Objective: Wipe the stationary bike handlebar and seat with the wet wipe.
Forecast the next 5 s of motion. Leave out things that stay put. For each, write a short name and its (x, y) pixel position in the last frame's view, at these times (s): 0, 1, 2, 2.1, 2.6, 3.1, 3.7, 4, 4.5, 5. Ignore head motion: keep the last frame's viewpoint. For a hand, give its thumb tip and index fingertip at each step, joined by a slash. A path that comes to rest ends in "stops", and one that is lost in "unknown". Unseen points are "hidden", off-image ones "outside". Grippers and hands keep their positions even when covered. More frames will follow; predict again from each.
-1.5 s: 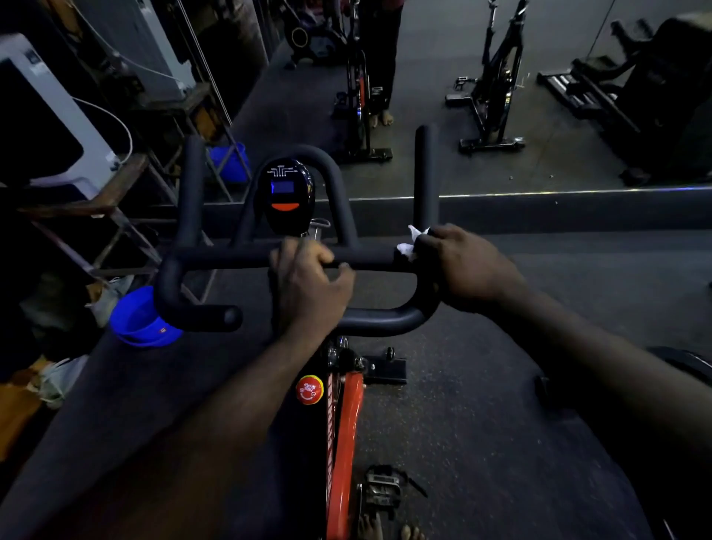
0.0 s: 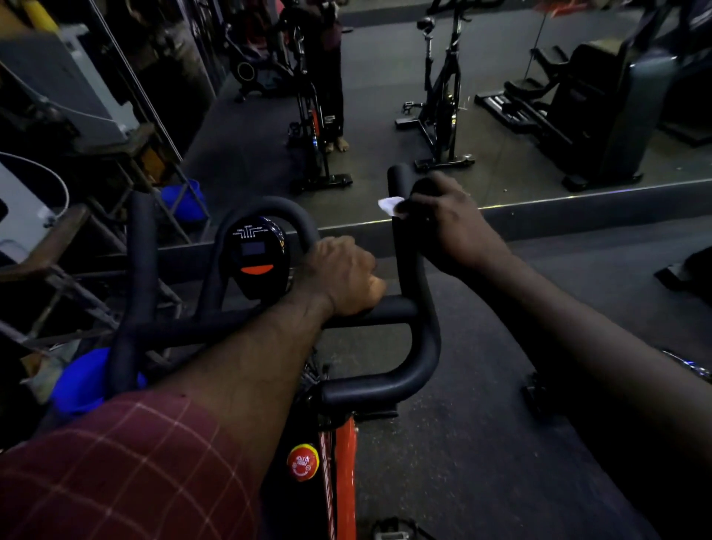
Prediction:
white wet wipe: (392, 206) (374, 179) hidden hidden (422, 217) (423, 255) (415, 202) (416, 220) (384, 176) (389, 245)
left hand: (382, 275)/(363, 274) (378, 278)/(359, 274) (378, 276)/(363, 271) (380, 276)/(364, 270) (378, 277)/(356, 280) (378, 278)/(355, 281) (372, 281)/(352, 285) (366, 282)/(350, 287) (370, 280)/(354, 283) (373, 281)/(356, 284)
right hand: (403, 217)/(394, 211) (392, 183)/(379, 187) (391, 169)/(375, 181) (397, 159)/(383, 155) (429, 231)/(424, 221) (431, 275)/(428, 267) (411, 228)/(412, 215) (404, 237)/(392, 240) (392, 188)/(393, 171) (405, 262)/(397, 254)

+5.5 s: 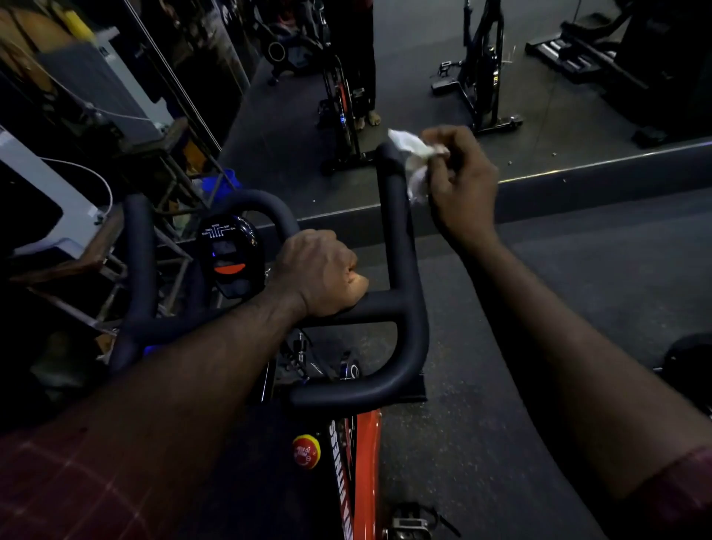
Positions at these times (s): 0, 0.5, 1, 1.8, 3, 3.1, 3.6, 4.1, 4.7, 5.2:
white wet wipe: (416, 156) (395, 272) (361, 217) (416, 223) outside hidden hidden hidden hidden hidden
left hand: (359, 274)/(337, 282) (360, 274)/(339, 280) (359, 264)/(345, 263) (360, 267)/(332, 282) outside unknown
right hand: (438, 161)/(427, 144) (420, 307)/(405, 284) (374, 223)/(362, 217) (422, 251)/(417, 237) outside unknown

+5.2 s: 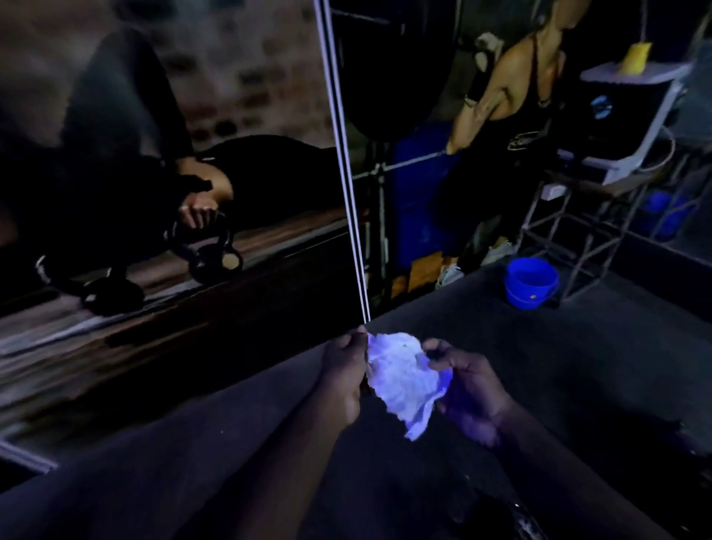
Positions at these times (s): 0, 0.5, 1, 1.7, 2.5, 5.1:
white wet wipe: (405, 377) (474, 281) (523, 239) (684, 238) outside outside
left hand: (362, 331)/(375, 344) (474, 271)/(456, 251) (521, 241)/(529, 228) (671, 238)/(683, 236) outside outside
right hand: (426, 369)/(420, 351) (494, 265)/(508, 265) (524, 239)/(538, 236) (711, 238)/outside outside outside

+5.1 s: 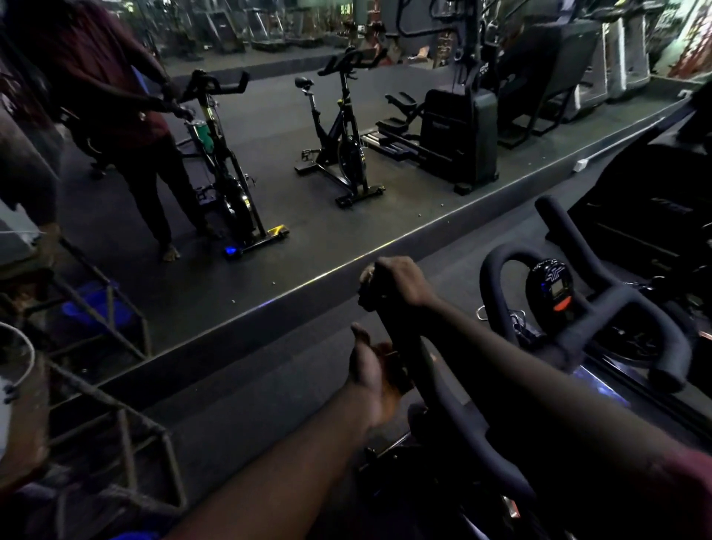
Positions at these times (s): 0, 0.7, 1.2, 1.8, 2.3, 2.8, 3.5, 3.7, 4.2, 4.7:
white wet wipe: (366, 284) (369, 299) (406, 296) (415, 329) (414, 355) (423, 339) (435, 318) (416, 324) (409, 384) (486, 425)
left hand: (360, 322)/(407, 347) (372, 231)/(380, 258) (396, 232)/(399, 265) (396, 228)/(388, 261) (411, 276)/(401, 286) (410, 280)/(393, 277) (434, 276)/(417, 277) (431, 272)/(416, 274) (430, 278)/(415, 275) (443, 347)/(408, 317)
right hand: (373, 267)/(373, 283) (387, 318)/(374, 309) (420, 315)/(415, 304) (434, 347)/(418, 348) (423, 369)/(413, 361) (405, 377)/(411, 384) (451, 329)/(443, 324) (432, 353)/(417, 335) (435, 407)/(411, 392) (502, 431)/(496, 432)

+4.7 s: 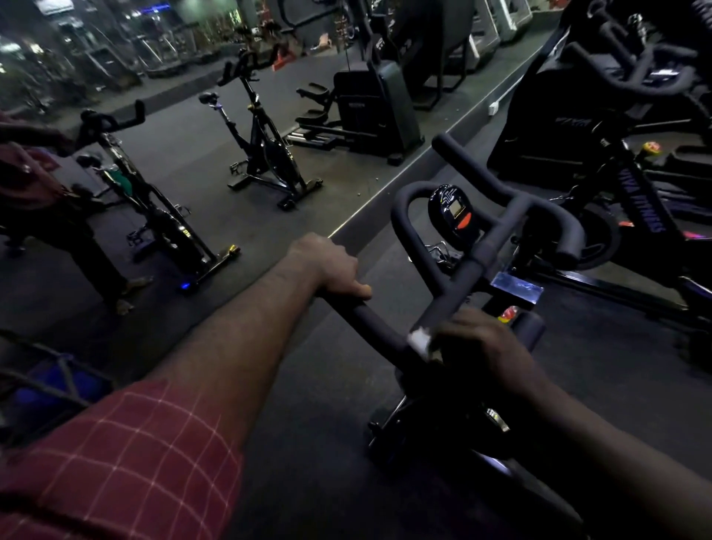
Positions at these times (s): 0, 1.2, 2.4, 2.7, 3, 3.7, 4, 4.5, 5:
white wet wipe: (419, 342) (461, 262) (449, 293) (414, 329) (368, 333) (454, 367) (444, 362) (508, 310) (512, 313)
left hand: (373, 291)/(340, 277) (386, 304)/(374, 294) (390, 296)/(373, 287) (385, 292)/(376, 279) (385, 290)/(372, 284) (403, 302)/(376, 294) (417, 297)/(399, 291) (453, 317)/(433, 300) (452, 318)/(433, 300)
right hand: (434, 343)/(428, 344) (473, 292)/(460, 265) (462, 286)/(472, 316) (418, 369)/(409, 334) (382, 361)/(371, 334) (461, 383)/(461, 371) (456, 403)/(447, 367) (502, 350)/(494, 328) (515, 304)/(512, 325)

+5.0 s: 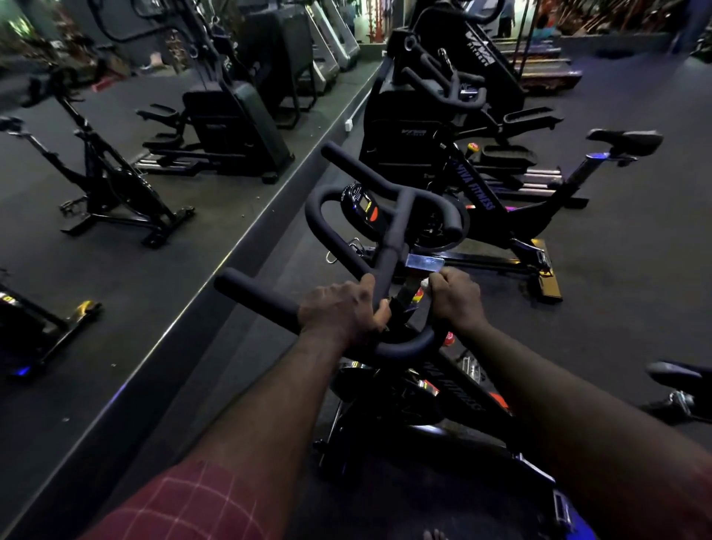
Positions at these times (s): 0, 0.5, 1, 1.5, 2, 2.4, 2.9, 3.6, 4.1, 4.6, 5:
white wet wipe: (433, 283) (436, 284) (453, 278) (458, 283) (454, 286) (450, 348) (424, 366) (454, 295) (434, 285) (445, 278) (432, 274)
left hand: (388, 300)/(367, 289) (388, 299)/(366, 291) (388, 301)/(366, 292) (389, 301)/(365, 291) (389, 301)/(366, 292) (386, 289)/(369, 294) (384, 288)/(366, 294) (384, 287)/(367, 292) (384, 286)/(357, 294) (383, 286)/(349, 305) (383, 288)/(350, 303)
right hand: (431, 276)/(433, 293) (435, 302)/(434, 290) (464, 283)/(449, 288) (459, 286)/(453, 284) (451, 304)/(445, 287) (444, 361)/(447, 339) (400, 375)/(414, 353) (462, 297)/(454, 281) (459, 298)/(436, 278) (457, 277)/(460, 290) (447, 275)/(452, 282)

